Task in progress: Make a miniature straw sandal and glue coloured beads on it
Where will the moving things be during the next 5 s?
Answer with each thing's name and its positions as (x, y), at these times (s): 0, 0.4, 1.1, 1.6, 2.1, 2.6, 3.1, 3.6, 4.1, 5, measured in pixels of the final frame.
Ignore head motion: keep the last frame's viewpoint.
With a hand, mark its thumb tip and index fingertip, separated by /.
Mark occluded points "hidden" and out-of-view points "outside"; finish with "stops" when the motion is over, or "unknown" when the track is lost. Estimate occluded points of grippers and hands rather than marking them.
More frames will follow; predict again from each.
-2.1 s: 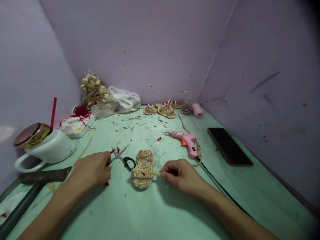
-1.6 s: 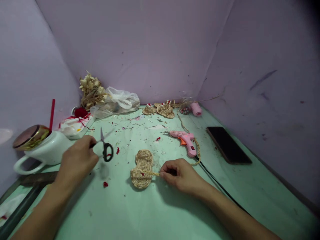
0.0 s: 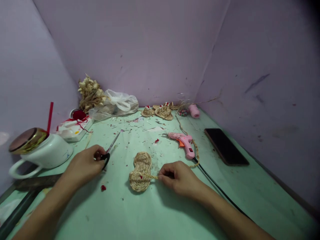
black-handled scissors: (108, 153) (107, 180) (145, 193) (144, 193) (143, 192) (147, 193) (148, 192) (125, 200) (102, 151) (98, 157)
long braided straw rope: (196, 147) (196, 147) (196, 148) (196, 147) (197, 148) (194, 147) (195, 147) (197, 147) (189, 124) (197, 148)
left hand: (104, 160)/(106, 157) (99, 180)/(110, 186) (142, 211)/(149, 203) (148, 215)/(150, 210) (145, 216)/(151, 204) (148, 216)/(153, 204) (145, 218)/(150, 210) (124, 226)/(138, 206) (102, 158)/(101, 150) (141, 160)/(140, 156)
right hand: (160, 177)/(159, 181) (161, 178)/(159, 183) (160, 179)/(160, 184) (159, 178)/(159, 182) (160, 175)/(158, 179) (158, 180)/(162, 182) (159, 183)/(161, 185) (168, 170)/(170, 176) (171, 93)/(169, 92) (149, 186)/(152, 179)

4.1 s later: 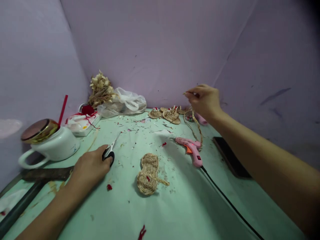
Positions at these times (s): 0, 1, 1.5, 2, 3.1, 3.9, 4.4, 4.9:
black-handled scissors: (110, 149) (108, 155) stops
miniature woven straw sandal: (149, 174) (148, 173) (159, 170) (153, 176) (151, 178) (155, 192) (157, 188) (153, 200)
long braided straw rope: (199, 130) (207, 156) stops
left hand: (110, 156)/(108, 148) (150, 162)/(148, 158) (144, 171)/(139, 159) unknown
right hand: (185, 97)/(183, 95) (158, 191)/(161, 183) (170, 169)/(165, 162) (162, 174)/(162, 170) (162, 181)/(161, 182) (162, 186)/(163, 188) (162, 186)/(163, 190) (158, 188)/(161, 182)

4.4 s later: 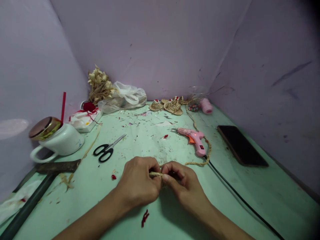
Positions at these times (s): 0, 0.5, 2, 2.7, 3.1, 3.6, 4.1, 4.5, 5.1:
miniature woven straw sandal: (157, 177) (154, 188) (155, 195) (156, 189) (160, 187) (161, 191) (162, 187) stops
left hand: (158, 176)/(158, 179) (163, 170)/(159, 174) (157, 179)/(157, 179) (156, 177)/(163, 176) (153, 181)/(161, 182) (154, 181)/(156, 187) (157, 178)/(156, 189) (152, 177)/(155, 182) (156, 177)/(158, 186)
right hand: (162, 175)/(163, 179) (157, 177)/(161, 171) (162, 176)/(160, 175) (160, 172)/(162, 174) (161, 175)/(160, 173) (162, 174)/(166, 177) (164, 179)/(163, 179) (160, 171)/(163, 168) (157, 178)/(164, 175)

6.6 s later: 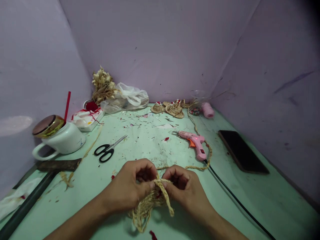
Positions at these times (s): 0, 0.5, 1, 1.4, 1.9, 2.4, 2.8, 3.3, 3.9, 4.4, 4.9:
miniature woven straw sandal: (150, 203) (150, 201) (154, 200) (162, 207) (168, 218) (167, 210) (166, 210) (155, 190) (164, 197) (158, 208) (155, 207)
left hand: (158, 186)/(158, 182) (159, 186)/(157, 187) (154, 184)/(152, 187) (155, 194)/(157, 203) (161, 205)/(164, 215) (159, 203)/(167, 210) (159, 203)/(168, 212) (153, 174)/(153, 177) (159, 180)/(162, 186) (164, 179)/(163, 181) (164, 173)/(155, 182)
right hand: (159, 184)/(164, 184) (158, 187)/(164, 186) (161, 185)/(164, 190) (164, 198)/(167, 196) (170, 201)/(171, 206) (164, 192)/(169, 197) (167, 195)/(168, 201) (163, 184)/(161, 177) (167, 177)/(169, 177) (163, 186)/(163, 183) (162, 186)/(164, 185)

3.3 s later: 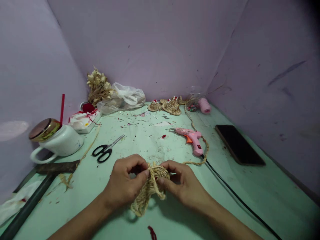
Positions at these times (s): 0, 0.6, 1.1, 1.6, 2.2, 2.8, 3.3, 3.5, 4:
miniature woven straw sandal: (150, 187) (158, 193) (153, 204) (149, 203) (146, 204) (147, 196) (154, 168) (156, 162) (144, 161)
left hand: (148, 171)/(148, 175) (154, 177)/(157, 182) (158, 176)/(158, 178) (158, 169)/(150, 179) (160, 173)/(152, 180) (154, 165)/(154, 168) (143, 153)/(147, 156) (152, 170)/(151, 148) (144, 152)/(143, 145)
right hand: (158, 181)/(157, 174) (161, 174)/(164, 174) (158, 183)/(158, 179) (157, 183)/(159, 182) (154, 184)/(157, 181) (154, 178)/(160, 177) (166, 157)/(168, 152) (168, 156)/(168, 151) (160, 168)/(160, 164)

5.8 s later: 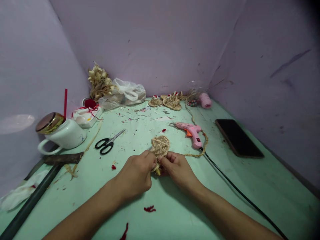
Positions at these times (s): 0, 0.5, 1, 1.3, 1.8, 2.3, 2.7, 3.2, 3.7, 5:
miniature woven straw sandal: (159, 154) (158, 153) (158, 148) (157, 146) (156, 146) (160, 147) (157, 146) (157, 147) (157, 147) (151, 145)
left hand: (148, 168)/(152, 171) (147, 167)/(151, 172) (139, 149)/(138, 141) (150, 153)/(145, 145) (153, 157)/(148, 147) (160, 167)/(157, 151) (159, 163)/(160, 160) (159, 162)/(160, 164) (159, 163)/(161, 162) (148, 151)/(146, 144)
right hand: (156, 156)/(158, 163) (156, 157)/(158, 164) (162, 149)/(160, 156) (161, 147)/(162, 155) (160, 156)/(163, 150) (164, 154)/(164, 160) (158, 157)/(160, 162) (159, 156)/(160, 163) (159, 156)/(160, 163) (160, 157)/(160, 149)

